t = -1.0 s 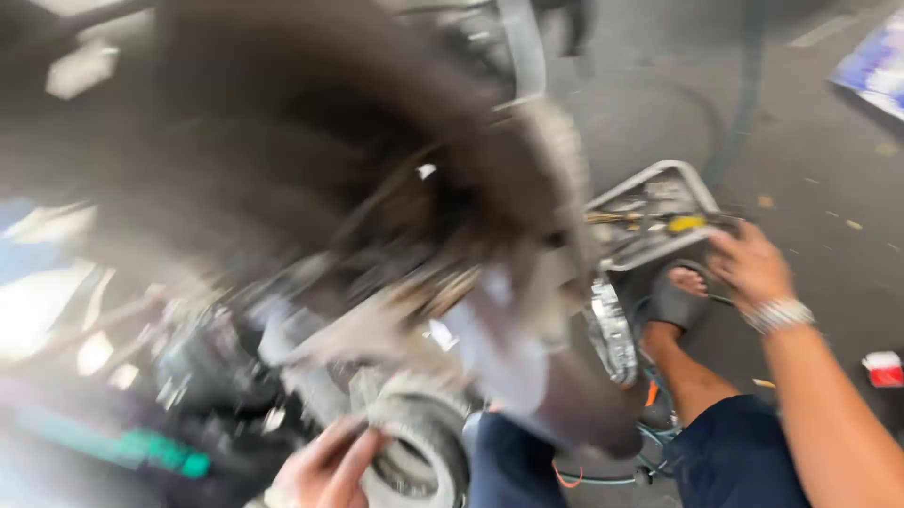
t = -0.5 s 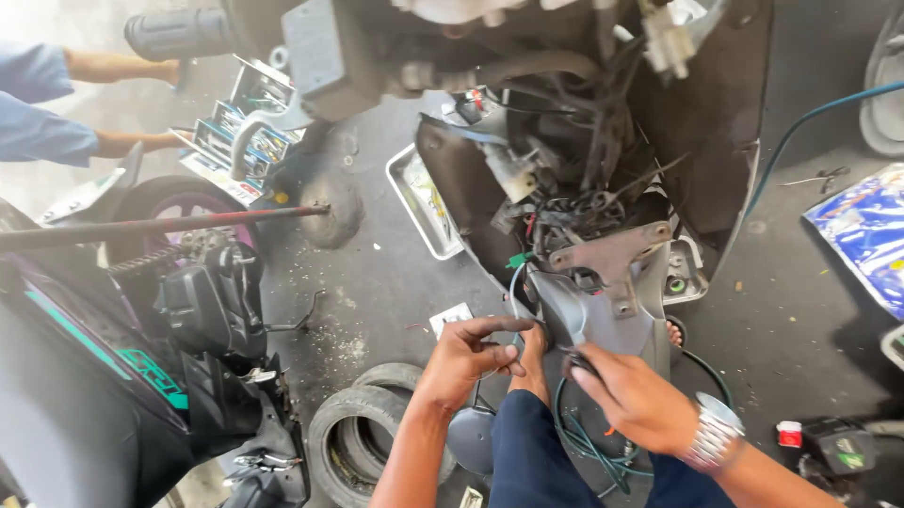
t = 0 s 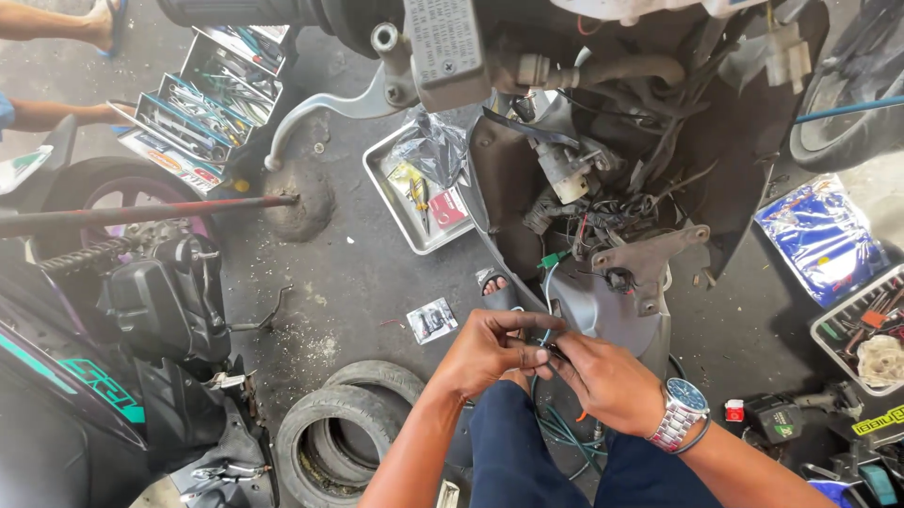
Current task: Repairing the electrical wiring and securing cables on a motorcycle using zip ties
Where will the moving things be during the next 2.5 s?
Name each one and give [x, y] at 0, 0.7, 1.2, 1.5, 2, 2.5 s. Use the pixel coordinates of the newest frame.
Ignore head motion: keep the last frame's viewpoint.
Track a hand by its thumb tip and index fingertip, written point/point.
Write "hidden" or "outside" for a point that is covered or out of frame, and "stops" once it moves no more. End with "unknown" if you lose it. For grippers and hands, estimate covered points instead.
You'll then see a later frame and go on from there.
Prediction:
yellow and black handled cutting pliers: [555, 353] [580, 364] [617, 339] [632, 313] [604, 315] [603, 331]
light blue wire with green connector: [547, 298] [548, 293] [563, 286] [579, 284] [554, 267] [535, 272]
left hand: [548, 358]/[560, 325] [557, 368]/[563, 314] [560, 330]/[577, 305] [584, 292]/[581, 284] [581, 295]/[577, 289] [567, 307]/[573, 290]
right hand: [554, 365]/[565, 364] [563, 353]/[555, 359] [600, 345]/[605, 331] [624, 324]/[617, 308] [598, 329]/[597, 323] [601, 345]/[598, 338]

